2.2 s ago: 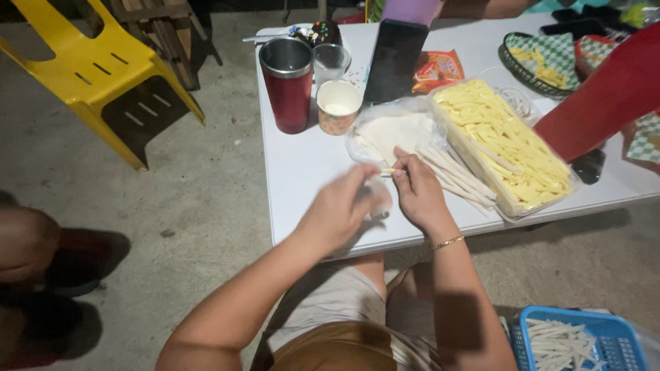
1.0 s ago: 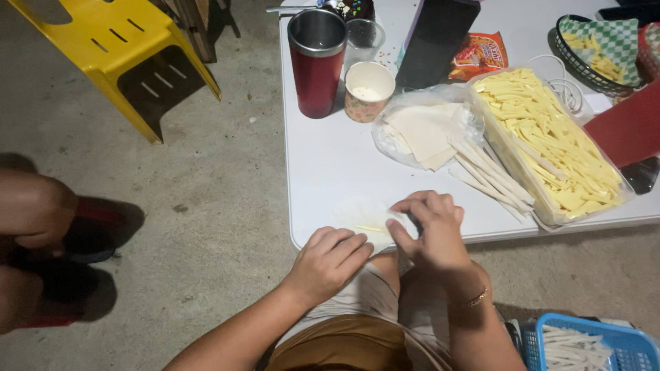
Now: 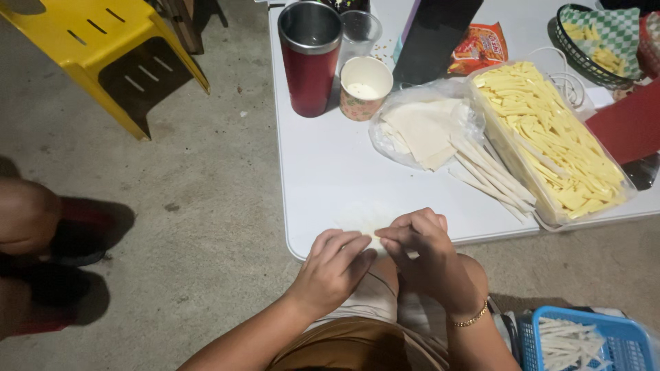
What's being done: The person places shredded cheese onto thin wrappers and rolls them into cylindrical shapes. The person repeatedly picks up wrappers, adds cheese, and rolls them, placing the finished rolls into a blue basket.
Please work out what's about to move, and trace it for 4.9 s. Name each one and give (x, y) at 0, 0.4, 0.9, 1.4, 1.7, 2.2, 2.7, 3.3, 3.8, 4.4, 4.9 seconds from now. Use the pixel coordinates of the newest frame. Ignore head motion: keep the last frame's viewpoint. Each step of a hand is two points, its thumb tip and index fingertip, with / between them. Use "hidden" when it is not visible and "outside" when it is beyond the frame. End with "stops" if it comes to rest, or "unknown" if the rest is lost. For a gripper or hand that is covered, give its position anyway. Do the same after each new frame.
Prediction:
thin white spring roll wrapper: (364, 228) (384, 231) (396, 228) (398, 225) (395, 222) (401, 223) (389, 214) (395, 225) (394, 231) (401, 228) (395, 229)
yellow cheese strip: (369, 233) (381, 235) (391, 234) (391, 234) (391, 234) (391, 234) (390, 228) (394, 229) (392, 230) hidden hidden
left hand: (370, 264)/(371, 251) (374, 261)/(375, 246) (386, 258)/(395, 239) (383, 261)/(396, 240) (386, 260)/(392, 242) (384, 260)/(388, 243) (383, 254)/(381, 244) (381, 257)/(384, 247) (383, 260)/(384, 252) (392, 231)/(389, 226) (390, 238)/(389, 229)
right hand: (382, 244)/(380, 235) (393, 255)/(396, 235) (570, 215)/(574, 209) (618, 146)/(621, 139) (592, 131)/(596, 129) (437, 225)/(438, 220) (411, 233)/(412, 226) (416, 233)/(411, 222) (406, 235)/(404, 218) (406, 250)/(401, 243) (403, 240)/(397, 230)

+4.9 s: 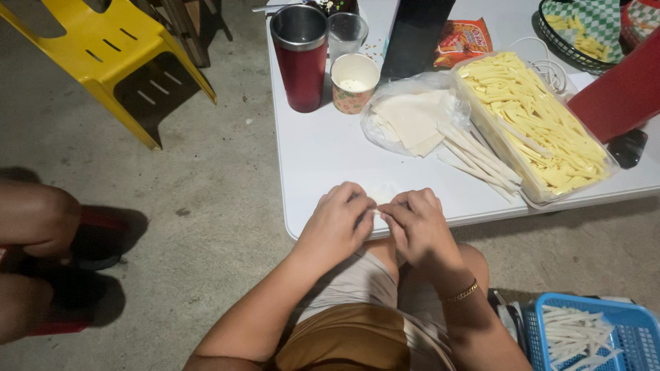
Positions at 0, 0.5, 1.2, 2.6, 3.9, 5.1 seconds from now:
thin white spring roll wrapper: (378, 207) (377, 209) (378, 202) (381, 194) stops
left hand: (372, 214)/(372, 206) (372, 207)/(361, 210) (371, 200)/(375, 193) (371, 222)/(373, 195) (369, 222)/(370, 202) (343, 209)/(369, 188)
right hand: (387, 218)/(381, 210) (385, 210)/(384, 208) (385, 211)/(380, 203) (350, 99)/(355, 85) (322, 101)/(324, 67) (398, 203)/(391, 196)

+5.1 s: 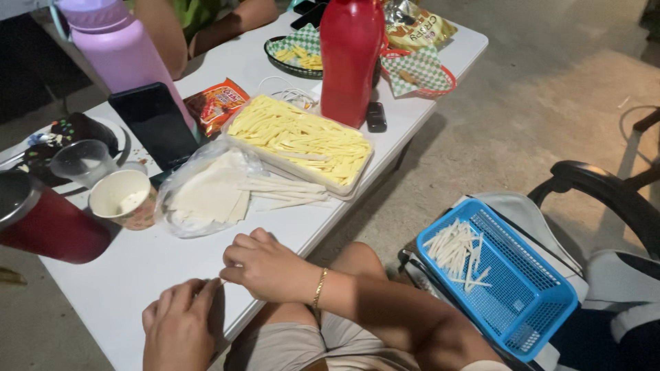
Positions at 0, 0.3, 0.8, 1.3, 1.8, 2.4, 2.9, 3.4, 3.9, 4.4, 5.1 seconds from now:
thin white spring roll wrapper: hidden hidden hidden hidden hidden (219, 188) (223, 193) (207, 191) (244, 205) (250, 218) (213, 175)
thin white spring roll wrapper: hidden hidden hidden hidden hidden hidden hidden hidden hidden (258, 217) (271, 195)
left hand: (200, 317)/(213, 279) (202, 305)/(209, 274) (213, 290)/(196, 261) (205, 314)/(210, 271) (297, 314)/(237, 255) (220, 213)/(214, 197) (223, 212)/(222, 205) (185, 177)/(188, 175) (243, 193)/(243, 177) (253, 198)/(249, 181) (177, 176)/(188, 162)
right hand: (235, 282)/(226, 279) (236, 277)/(227, 274) (229, 285)/(212, 256) (237, 285)/(227, 279) (265, 280)/(249, 258) (288, 195)/(288, 184) (239, 223)/(232, 207) (225, 247)/(220, 216) (251, 224)/(257, 195) (263, 210)/(264, 200) (291, 185)/(294, 183)

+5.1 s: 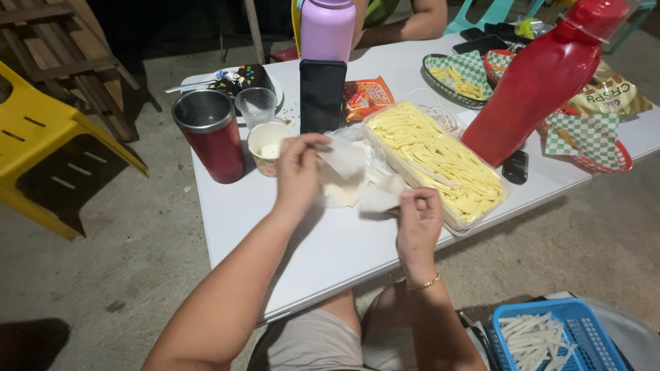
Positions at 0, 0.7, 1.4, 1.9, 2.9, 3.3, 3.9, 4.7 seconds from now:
thin white spring roll wrapper: (343, 158) (365, 190) (310, 260) (312, 255) stops
small bunch of yellow cheese strips: hidden hidden hidden hidden hidden (423, 133) (374, 200) (344, 222)
left hand: (314, 147)/(327, 139) (362, 175)/(366, 169) (303, 304)/(316, 268) (307, 302)/(316, 264) (319, 292)/(322, 274) (318, 294)/(319, 278) (316, 299)/(316, 282) (309, 298)/(312, 284)
right hand: (404, 195)/(407, 195) (411, 161)/(405, 157) (393, 133)/(390, 122) (386, 136)/(377, 113) (393, 134)/(391, 120) (419, 119)/(421, 114) (366, 199)/(364, 186) (354, 222)/(358, 213)

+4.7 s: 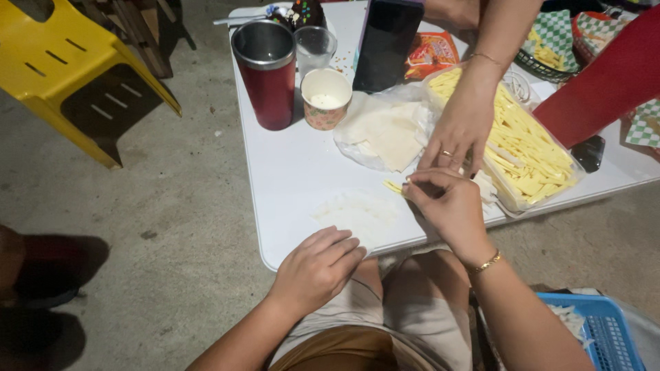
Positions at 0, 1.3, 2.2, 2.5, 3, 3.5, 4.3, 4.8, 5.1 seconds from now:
small bunch of yellow cheese strips: (398, 190) (412, 199) stops
left hand: (355, 262)/(360, 249) (362, 227)/(362, 220) (361, 242)/(359, 236) (352, 244)/(357, 237) (352, 244)/(357, 237) (344, 250)/(358, 228) (352, 249)/(352, 216) stops
right hand: (409, 191)/(414, 182) (376, 243)/(371, 236) (372, 243)/(372, 235) (372, 242)/(373, 236) (369, 242)/(370, 238) (381, 253)/(369, 233) (376, 190)/(366, 171) (298, 112)/(311, 93) (363, 177)/(358, 166)

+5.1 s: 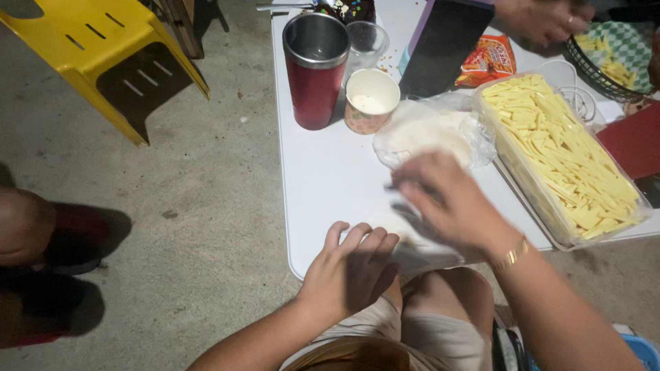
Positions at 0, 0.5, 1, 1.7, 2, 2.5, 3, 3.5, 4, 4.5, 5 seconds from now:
thin white spring roll wrapper: (397, 231) (395, 234) (400, 239) (401, 234) (401, 224) (400, 214) (416, 259) (485, 262) hidden hidden hidden
thin white spring roll wrapper: hidden hidden hidden (437, 150) (437, 150) (437, 150) (437, 150) (437, 150) (438, 153) (405, 202) (408, 227)
left hand: (394, 272)/(393, 236) (390, 269)/(393, 240) (385, 263)/(393, 242) (377, 245)/(392, 227) (383, 242)/(394, 212) (375, 222)/(399, 190) (431, 314)/(416, 236) (438, 172)/(440, 133) (423, 146)/(419, 145) (413, 165)/(426, 175) (416, 289)/(424, 248)
right hand: (408, 197)/(403, 184) (413, 252)/(392, 208) (408, 248)/(407, 201) (411, 246)/(403, 223) (413, 246)/(409, 216) (411, 228)/(406, 199) (426, 267)/(428, 247) (510, 292)/(514, 279) outside (515, 276)/(520, 263) (455, 226)/(456, 210)

